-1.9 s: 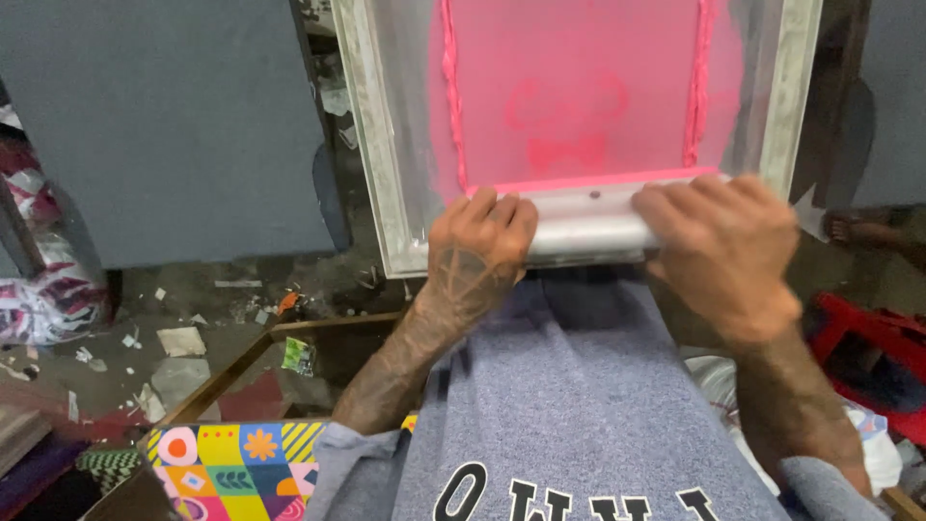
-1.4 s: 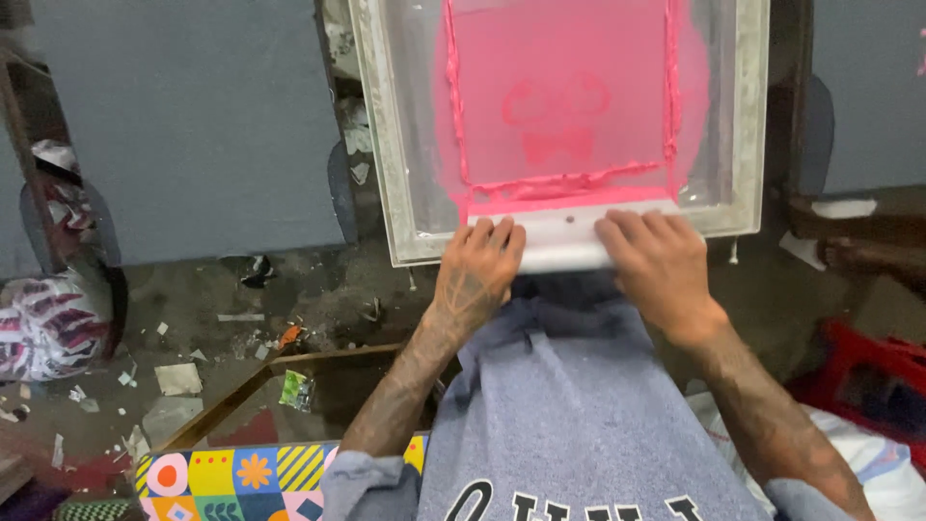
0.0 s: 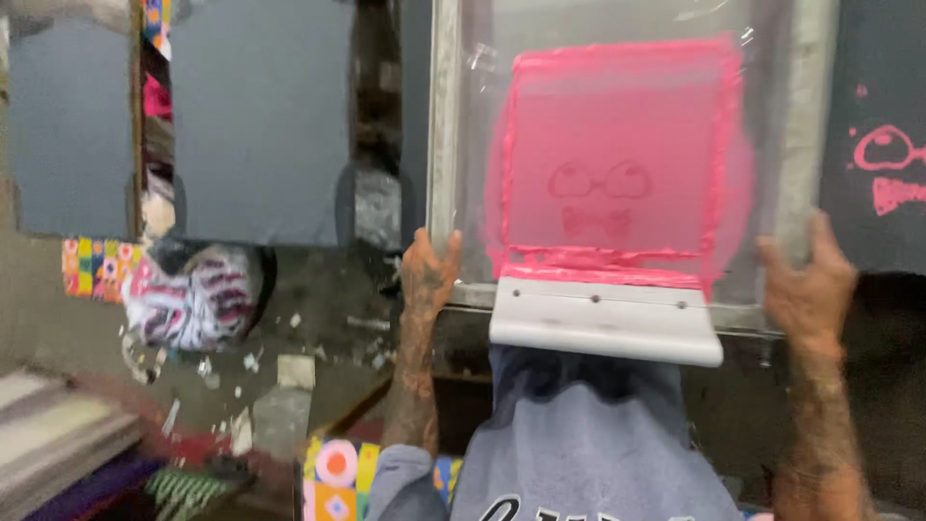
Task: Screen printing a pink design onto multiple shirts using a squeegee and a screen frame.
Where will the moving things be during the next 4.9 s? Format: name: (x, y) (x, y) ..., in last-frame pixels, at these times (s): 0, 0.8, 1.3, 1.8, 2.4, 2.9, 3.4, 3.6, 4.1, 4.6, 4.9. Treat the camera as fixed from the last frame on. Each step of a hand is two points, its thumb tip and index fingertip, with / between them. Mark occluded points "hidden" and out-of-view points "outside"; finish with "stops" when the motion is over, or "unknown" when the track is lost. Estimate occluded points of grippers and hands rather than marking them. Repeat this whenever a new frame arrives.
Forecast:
metal screen printing frame with pink ink: (619, 109) (601, 119) (600, 80) (599, 109) (600, 185) stops
aluminium squeegee: (603, 321) (596, 334) (584, 281) (582, 274) (610, 288) (621, 357) (620, 321) (614, 334) (621, 356) (619, 191) (611, 191)
left hand: (456, 236)/(437, 249) (462, 240)/(435, 238) (451, 196)/(440, 210) (462, 229)/(440, 231) (549, 299)/(534, 278) (515, 344)/(543, 334) (560, 289)/(552, 302) (559, 296)/(553, 313) (527, 320)/(535, 340) (584, 194)/(554, 167) (527, 206)/(557, 168)
right hand: (763, 237)/(787, 225) (741, 247)/(779, 229) (602, 344)/(593, 266) (623, 291)/(620, 271) (682, 310)/(684, 296) (720, 388)/(693, 359) (674, 350)/(706, 330) (674, 368)/(691, 336) (694, 348)/(695, 362) (697, 192)/(698, 189) (671, 182)/(689, 200)

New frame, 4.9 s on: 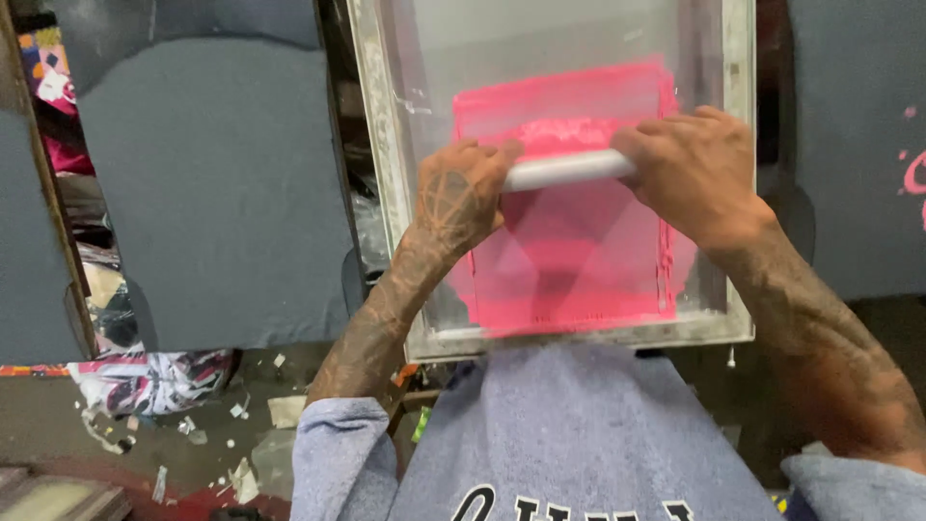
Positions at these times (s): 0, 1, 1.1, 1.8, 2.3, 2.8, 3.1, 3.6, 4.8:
metal screen printing frame with pink ink: (561, 109) (561, 109) (561, 109) (561, 109) (561, 109) (561, 109) (561, 109) (561, 109) (529, 160)
aluminium squeegee: (567, 169) (584, 248) (578, 168) (595, 372) (566, 169) (591, 376) (592, 345) (595, 282) (560, 345)
left hand: (484, 196)/(509, 153) (517, 240)/(520, 257) (515, 175)/(508, 178) (512, 375)/(522, 373) (504, 204)/(488, 161) (537, 362)/(522, 372) (504, 354)/(528, 334) (521, 329)/(536, 277) (387, 305)/(371, 301)
right hand: (625, 150)/(645, 168) (638, 233)/(654, 244) (626, 163)/(645, 159) (648, 381)/(661, 374) (621, 200)/(626, 175) (648, 370)/(658, 375) (663, 353)/(651, 344) (658, 318)/(631, 271) (721, 243)/(740, 244)

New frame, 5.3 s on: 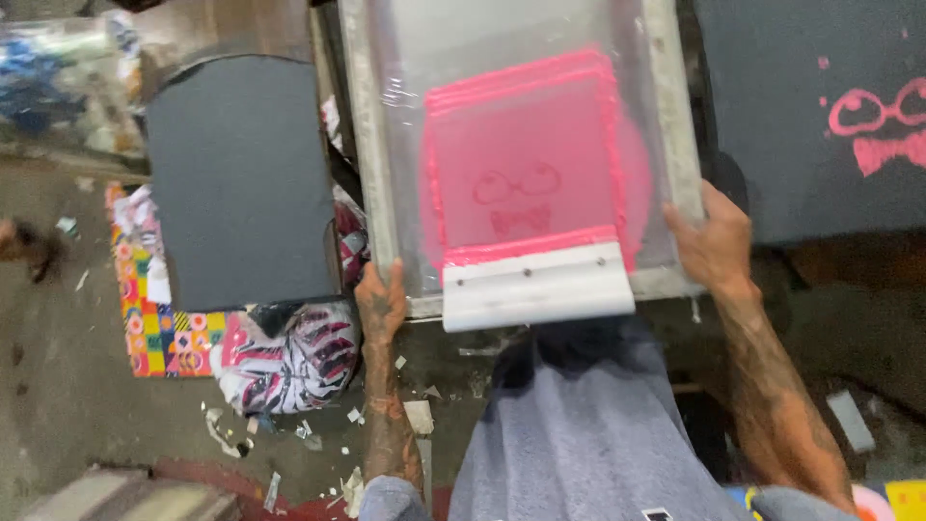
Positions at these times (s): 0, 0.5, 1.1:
metal screen printing frame with pink ink: (518, 101) (506, 122) (573, 148)
aluminium squeegee: (535, 287) (519, 316) (587, 303)
left hand: (395, 262)/(386, 275) (385, 266)/(374, 271) (431, 262)/(417, 272)
right hand: (658, 208)/(680, 188) (645, 229)/(677, 202) (662, 334)/(633, 307)

